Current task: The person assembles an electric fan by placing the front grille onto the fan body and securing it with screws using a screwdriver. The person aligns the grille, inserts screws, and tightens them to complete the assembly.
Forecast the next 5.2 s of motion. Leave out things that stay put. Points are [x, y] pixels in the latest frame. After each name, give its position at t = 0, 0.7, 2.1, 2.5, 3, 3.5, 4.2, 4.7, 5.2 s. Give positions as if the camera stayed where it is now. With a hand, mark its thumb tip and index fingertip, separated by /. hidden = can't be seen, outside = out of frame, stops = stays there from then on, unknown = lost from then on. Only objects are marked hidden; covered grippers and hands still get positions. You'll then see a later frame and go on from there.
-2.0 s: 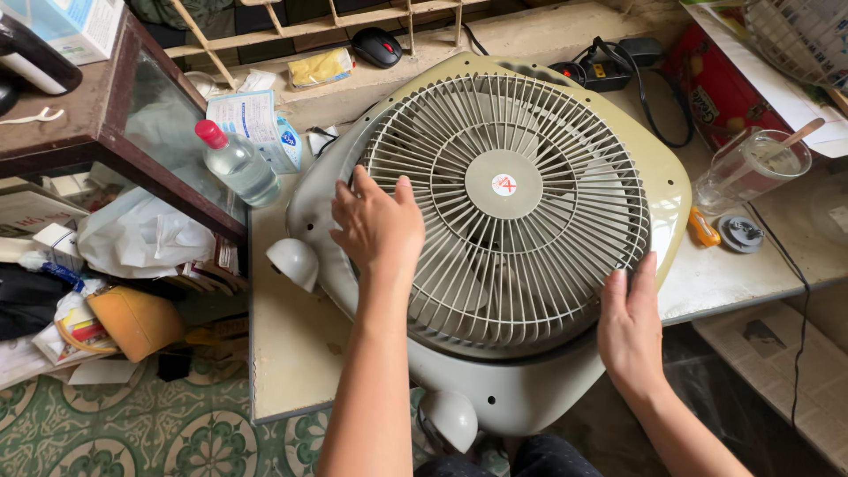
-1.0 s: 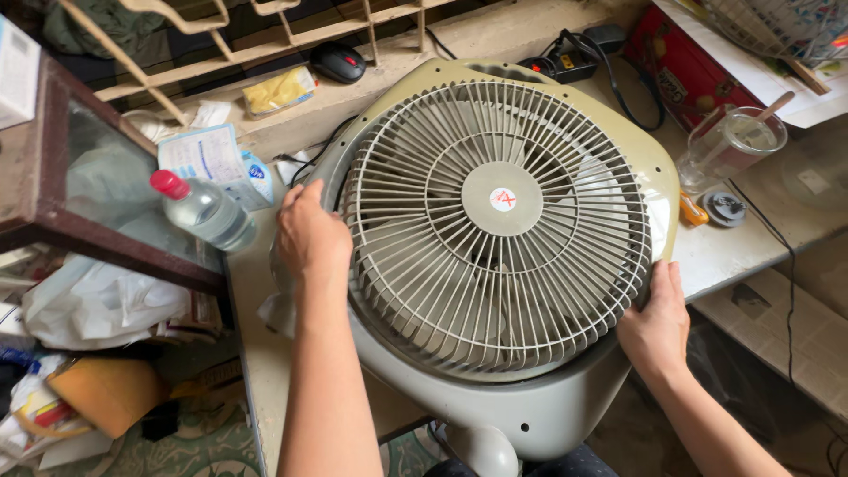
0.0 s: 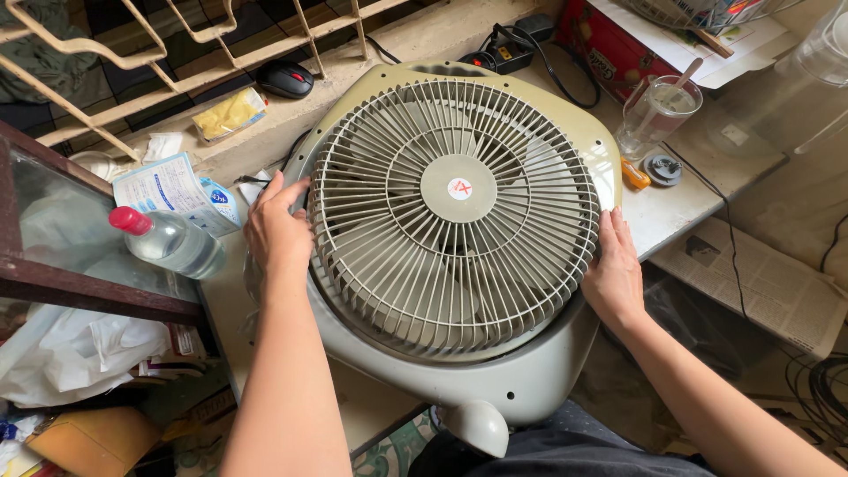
left hand: [298, 213]/[303, 179] [296, 200]/[288, 164] [302, 205]/[273, 178] [298, 217]/[268, 194] [295, 229]/[264, 209] [295, 241]/[262, 223] [301, 256]/[263, 241] [299, 263]/[261, 249] [299, 266]/[261, 251]
right hand: [596, 256]/[608, 210] [599, 247]/[633, 215] [590, 241]/[607, 239] [591, 235]/[605, 229] [590, 226]/[599, 219] [590, 218]/[596, 209] [589, 208]/[592, 197] [584, 202]/[587, 191] [582, 200]/[584, 189]

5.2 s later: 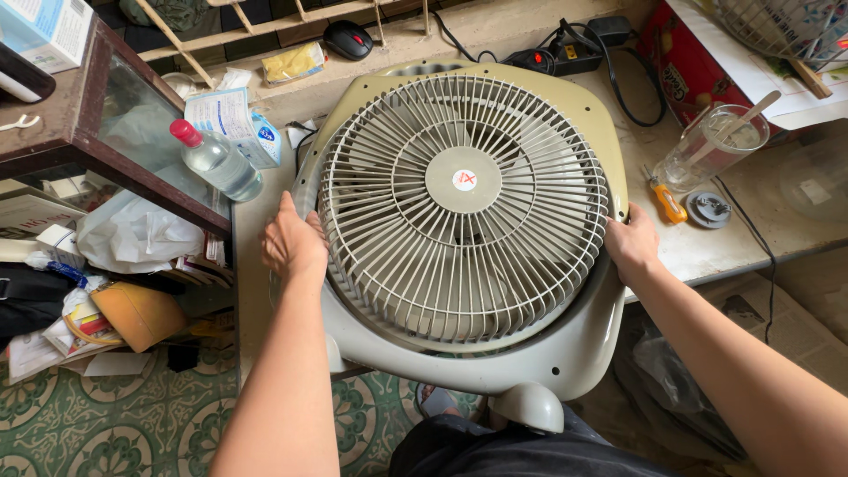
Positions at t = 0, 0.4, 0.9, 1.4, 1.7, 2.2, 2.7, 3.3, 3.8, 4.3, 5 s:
left hand: [310, 214]/[281, 193] [310, 219]/[280, 198] [311, 220]/[278, 200] [313, 215]/[281, 202] [312, 190]/[282, 160] [314, 205]/[299, 164] [318, 196]/[286, 186] [316, 189]/[297, 200] [316, 205]/[297, 216] [313, 227]/[289, 238] [310, 248]/[288, 263]
right hand: [604, 215]/[613, 204] [603, 212]/[611, 201] [601, 212]/[609, 201] [593, 212]/[628, 181] [603, 205]/[613, 157] [606, 227]/[594, 192] [603, 224]/[634, 187] [599, 218]/[624, 197] [596, 212]/[621, 189] [590, 197]/[609, 176] [577, 184]/[593, 159]

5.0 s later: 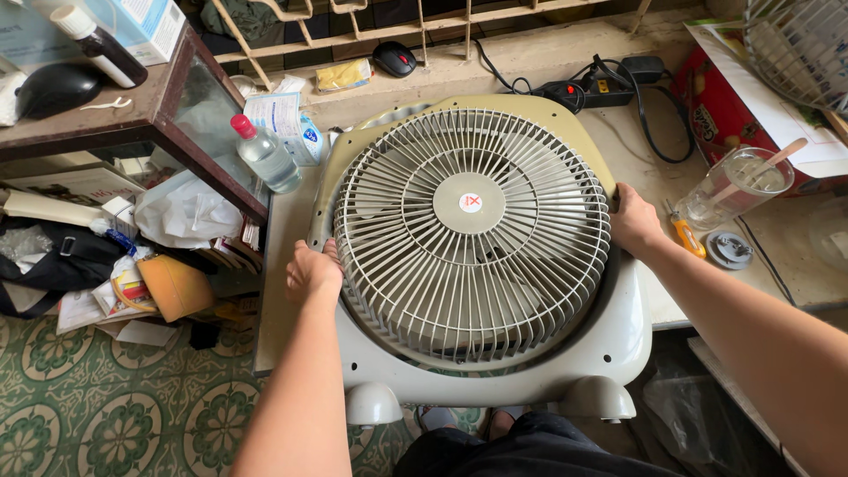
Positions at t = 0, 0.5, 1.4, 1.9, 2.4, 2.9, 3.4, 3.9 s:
left hand: [330, 240]/[308, 251] [333, 251]/[311, 263] [332, 262]/[310, 275] [330, 262]/[306, 273] [340, 258]/[305, 265] [340, 257]/[306, 266] [339, 250]/[308, 264] [340, 238]/[309, 241]
right hand: [598, 213]/[617, 191] [593, 208]/[611, 182] [588, 204]/[603, 175] [589, 202]/[603, 174] [596, 199]/[611, 169] [598, 200]/[613, 163] [600, 202]/[618, 161] [608, 207]/[610, 151]

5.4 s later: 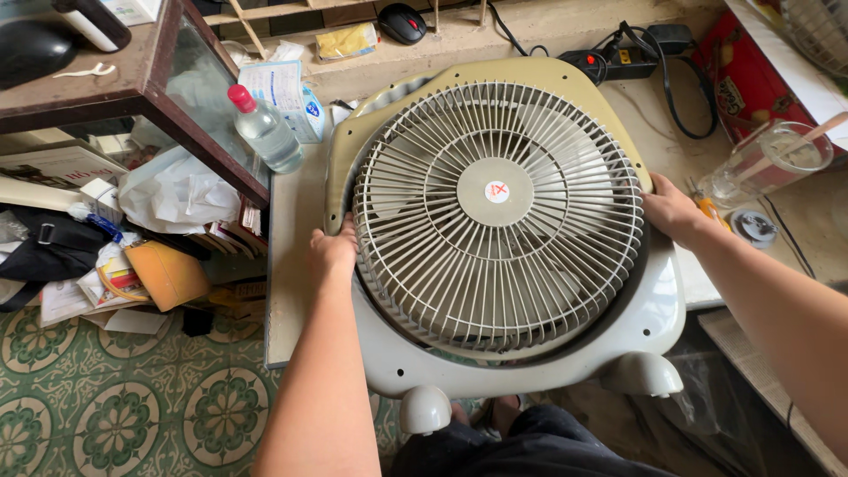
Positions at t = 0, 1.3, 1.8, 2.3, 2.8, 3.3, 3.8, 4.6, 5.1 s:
grey and beige box fan with round grille: [498, 227] [497, 221] [493, 218] [487, 222] [483, 219] [478, 217] [484, 213] [491, 202] [491, 201]
left hand: [352, 217]/[322, 235] [349, 233]/[333, 263] [349, 242]/[318, 269] [347, 257]/[316, 287] [347, 266]/[319, 298] [344, 276]/[317, 311] [359, 285]/[336, 323] [373, 286]/[367, 319] [378, 289]/[365, 327]
right hand: [629, 193]/[639, 176] [608, 173]/[621, 143] [598, 167]/[607, 134] [585, 161]/[590, 131] [582, 150]/[582, 119] [567, 138]/[566, 106] [558, 130]/[554, 98] [549, 115]/[546, 83] [547, 113]/[541, 82]

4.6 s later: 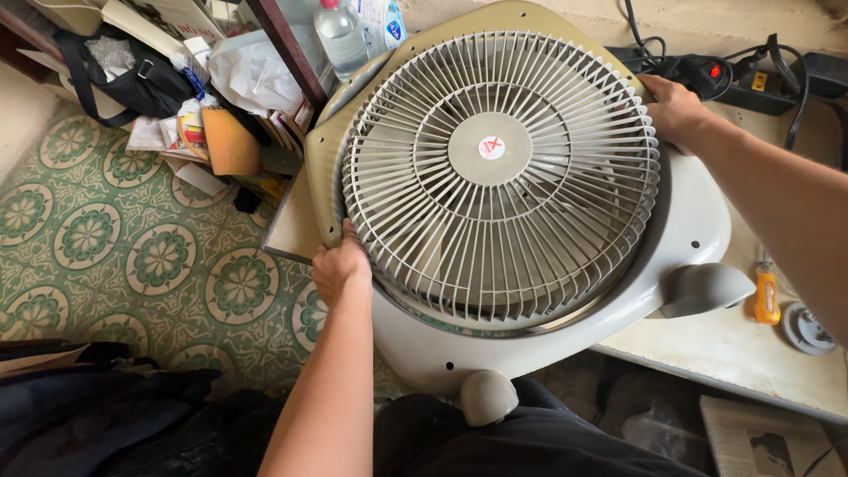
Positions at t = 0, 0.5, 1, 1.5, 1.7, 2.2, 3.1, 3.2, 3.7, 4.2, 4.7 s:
left hand: [345, 221]/[336, 251] [349, 226]/[331, 257] [351, 229]/[332, 261] [350, 231]/[331, 260] [352, 228]/[331, 259] [352, 223]/[352, 257] [394, 145]/[337, 135] [421, 143]/[366, 122] [559, 150]/[516, 106] [696, 190]/[659, 132] [802, 256]/[780, 198]
right hand: [621, 114]/[638, 76] [621, 112]/[634, 73] [617, 114]/[632, 75] [616, 112]/[627, 75] [619, 110]/[631, 75] [632, 106]/[644, 83] [657, 104]/[682, 85] [662, 94]/[682, 83] [664, 106]/[676, 94] [773, 174]/[789, 158] outside

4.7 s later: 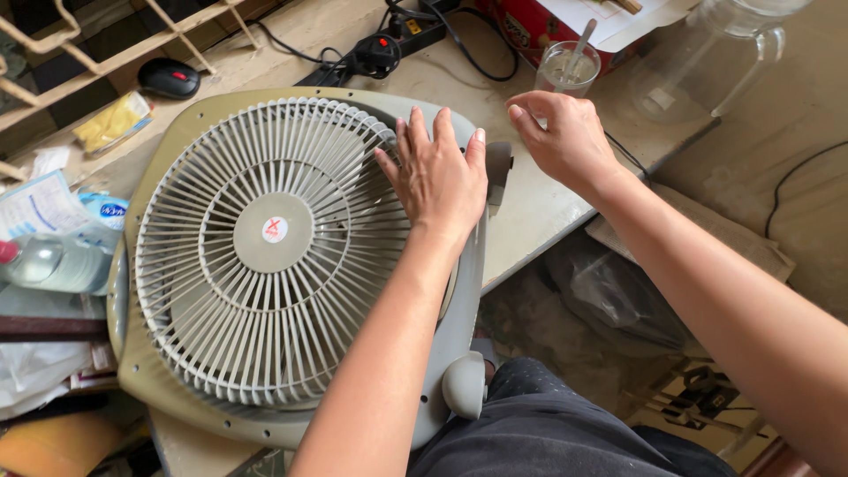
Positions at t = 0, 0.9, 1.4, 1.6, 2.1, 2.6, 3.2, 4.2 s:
orange-handled screwdriver: [539, 153] [539, 153] [529, 139] [527, 139] [527, 142] [550, 154] [597, 183] [601, 136]
left hand: [481, 136]/[442, 110] [552, 152]/[527, 124] [543, 139]/[521, 123] [541, 134]/[523, 119] [542, 130]/[523, 116] [555, 127]/[538, 117] [583, 131]/[564, 128] [597, 117]/[578, 125]
right hand: [513, 111]/[516, 104] [563, 143]/[564, 137] [544, 141]/[540, 128] [540, 145]/[539, 132] [535, 145]/[534, 126] [554, 150]/[555, 136] [595, 149]/[601, 149] [587, 127]/[597, 124]

